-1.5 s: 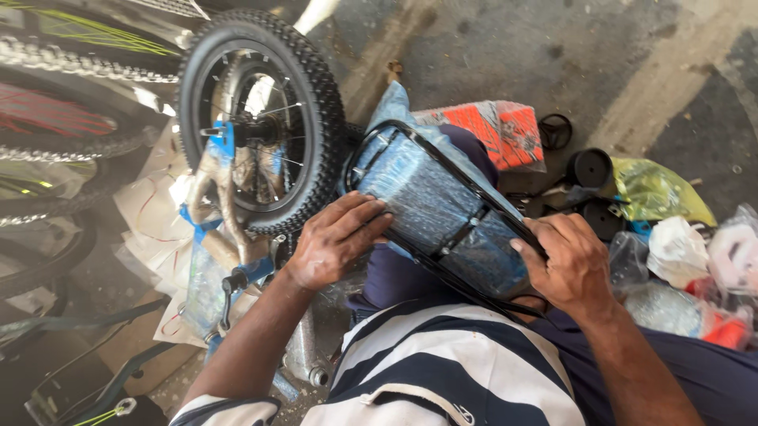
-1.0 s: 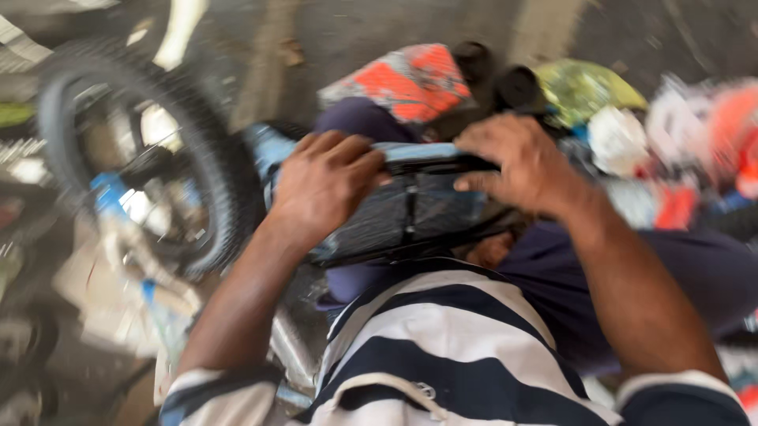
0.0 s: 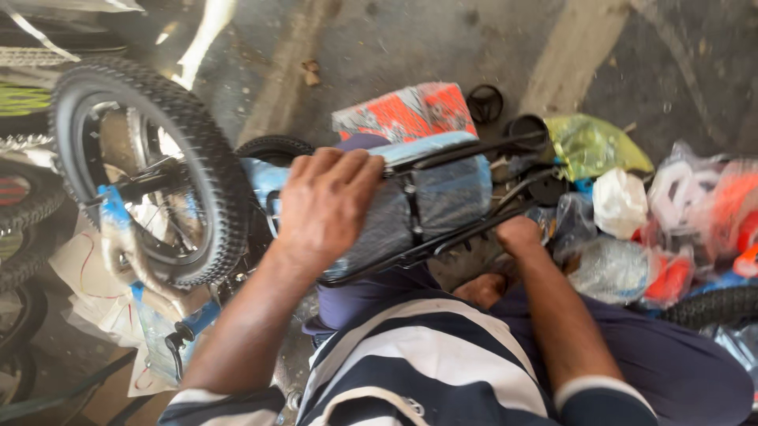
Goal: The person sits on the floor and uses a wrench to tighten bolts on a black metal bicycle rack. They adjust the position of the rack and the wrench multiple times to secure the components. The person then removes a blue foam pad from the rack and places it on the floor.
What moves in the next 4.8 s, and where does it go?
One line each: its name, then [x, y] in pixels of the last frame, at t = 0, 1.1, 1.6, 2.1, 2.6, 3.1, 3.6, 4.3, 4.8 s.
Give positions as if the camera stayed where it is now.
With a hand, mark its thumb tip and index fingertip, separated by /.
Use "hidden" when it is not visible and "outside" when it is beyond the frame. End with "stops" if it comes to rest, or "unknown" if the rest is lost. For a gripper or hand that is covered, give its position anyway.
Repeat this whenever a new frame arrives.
black metal bicycle rack with plastic-wrapped blue pad: [397, 204] [384, 217] [385, 226] [388, 217] [389, 209] [390, 222] [392, 212] stops
silver combination wrench: hidden [441, 188] [410, 186] [448, 176] [393, 225] [428, 164] [424, 225] [445, 221] [428, 254]
left hand: [377, 184]/[377, 159] [371, 194]/[376, 172] [370, 196]/[378, 176] [374, 193]/[379, 171] [370, 196]/[374, 171] [372, 196]/[379, 179] [369, 190]/[377, 170] stops
right hand: [494, 214]/[496, 216] [451, 178]/[475, 174] [396, 207]/[402, 191] [454, 157]/[474, 154] [381, 271]/[386, 243] [415, 157]/[426, 157] [428, 246]/[429, 264] [461, 218]/[457, 209] [415, 282]/[414, 276]

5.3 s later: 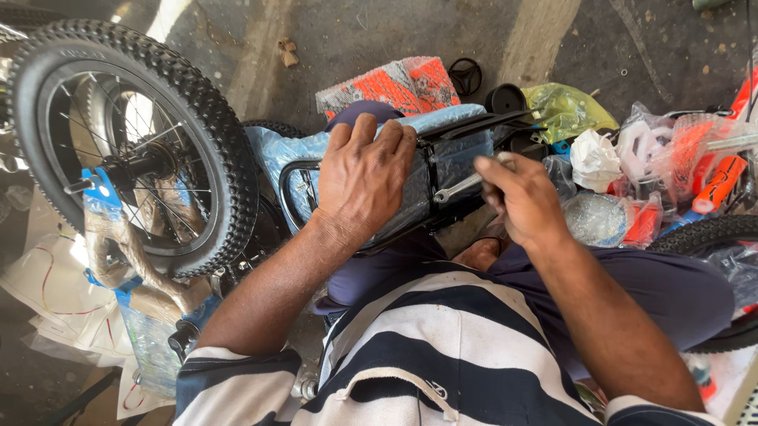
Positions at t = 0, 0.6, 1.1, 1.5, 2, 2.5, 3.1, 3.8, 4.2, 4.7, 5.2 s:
silver combination wrench: [471, 181] [434, 199] [465, 212] [484, 182] [468, 191] [467, 190] [448, 190] [474, 194] [467, 199] [460, 206] [535, 159]
right hand: [481, 160]/[489, 176] [422, 215]/[432, 200] [468, 245]/[481, 229] [510, 186]/[505, 165] [497, 184]/[484, 175] [479, 180]/[478, 182] [478, 182]/[458, 175] [491, 194]/[485, 189] [468, 193]/[467, 190] [472, 203]/[473, 197] [541, 160]/[544, 152]

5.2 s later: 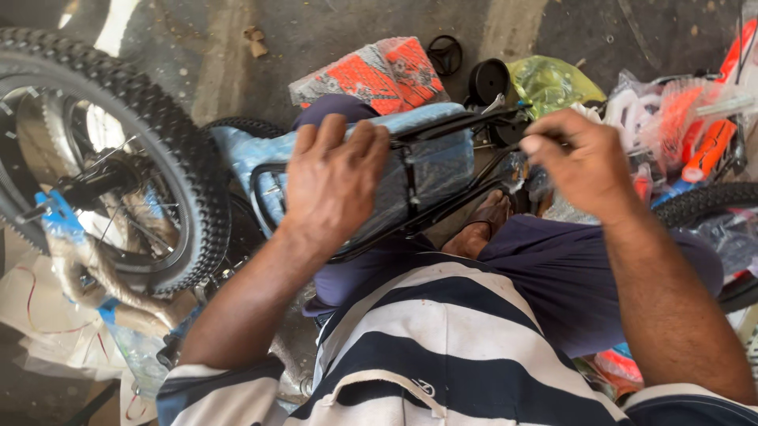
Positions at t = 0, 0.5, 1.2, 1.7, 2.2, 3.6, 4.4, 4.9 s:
black metal bicycle rack with plastic-wrapped blue pad: [391, 178] [397, 150] [408, 150] [406, 161] [392, 175] stops
silver open-ended wrench: hidden hidden hidden outside hidden [436, 179] hidden hidden
left hand: [370, 161]/[378, 133] [343, 139]/[342, 105] [366, 135]/[368, 101] [392, 140]/[393, 118] [386, 144]/[384, 125] [381, 146]/[380, 127] [386, 147]/[383, 129] [388, 151]/[385, 131]
right hand: [527, 145]/[531, 137] [509, 130]/[515, 120] [534, 115]/[521, 107] [657, 23]/[654, 5] [433, 177]/[431, 172] [452, 176]/[452, 172] [439, 172]/[442, 172] [442, 186]/[448, 183]

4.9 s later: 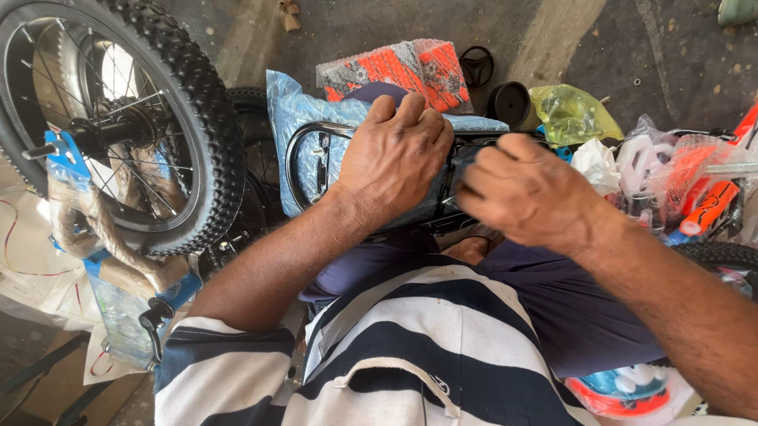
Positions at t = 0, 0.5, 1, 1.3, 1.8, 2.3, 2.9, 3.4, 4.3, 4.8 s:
silver open-ended wrench: hidden [473, 204] [474, 203] [474, 202] [466, 200] [458, 199] [479, 165] [479, 161] [469, 181] [465, 180]
right hand: [477, 202]/[483, 200] [473, 203]/[477, 200] [466, 202]/[478, 200] [471, 203]/[475, 199] [453, 213]/[464, 206] [460, 194]/[472, 186] [481, 166]/[486, 172] [488, 157]/[489, 163] [471, 185]/[466, 197] [469, 183]/[467, 201]

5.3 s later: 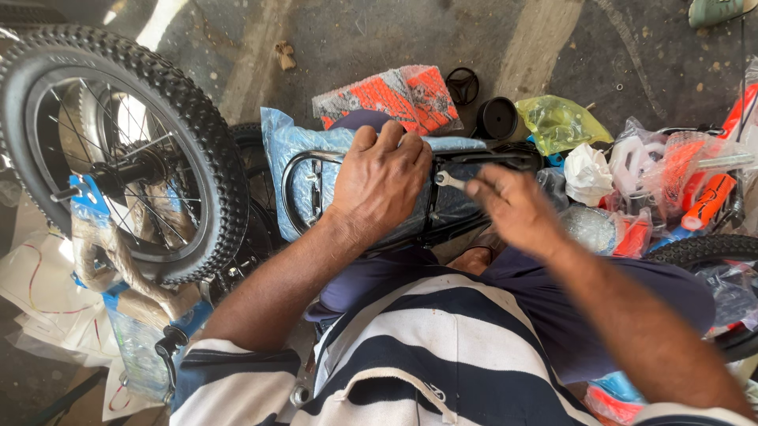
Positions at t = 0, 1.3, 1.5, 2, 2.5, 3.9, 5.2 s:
black metal bicycle rack with plastic-wrapped blue pad: [418, 195] [416, 197] [417, 195] [411, 183] [415, 190] [417, 180] [548, 95]
silver open-ended wrench: [463, 185] [464, 188] [463, 173] [460, 159] [599, 131] hidden hidden
left hand: [409, 168]/[410, 147] [406, 172]/[411, 148] [408, 170]/[412, 149] [416, 158]/[416, 146] [407, 160]/[399, 140] [374, 242]/[368, 225] [532, 154]/[525, 124]
right hand: [469, 185]/[471, 195] [472, 193]/[469, 199] [474, 171]/[477, 171] [473, 153]/[475, 152] [591, 142]/[587, 151] [473, 219]/[472, 205] [608, 162]/[561, 151]

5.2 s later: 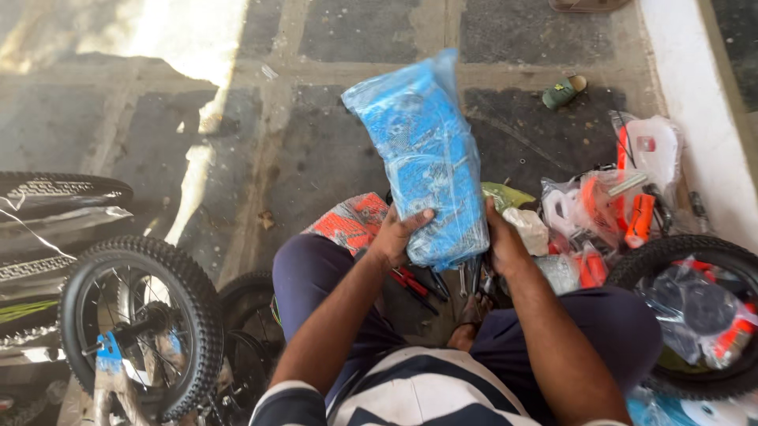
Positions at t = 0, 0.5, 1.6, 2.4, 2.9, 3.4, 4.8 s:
black metal bicycle rack with plastic-wrapped blue pad: [429, 172] [432, 169] [369, 130] [401, 175] [430, 248] [425, 264] [446, 238]
left hand: [429, 215]/[425, 195] [430, 216]/[420, 188] [360, 151]/[366, 139] [391, 196]/[414, 200] [423, 278]/[419, 227] [440, 262]/[435, 228] [481, 226]/[476, 196]
right hand: [493, 204]/[464, 206] [453, 225]/[447, 209] [458, 215]/[434, 224] [440, 265]/[458, 211] [443, 267]/[453, 228] [426, 253]/[441, 227] [444, 238]/[465, 197]

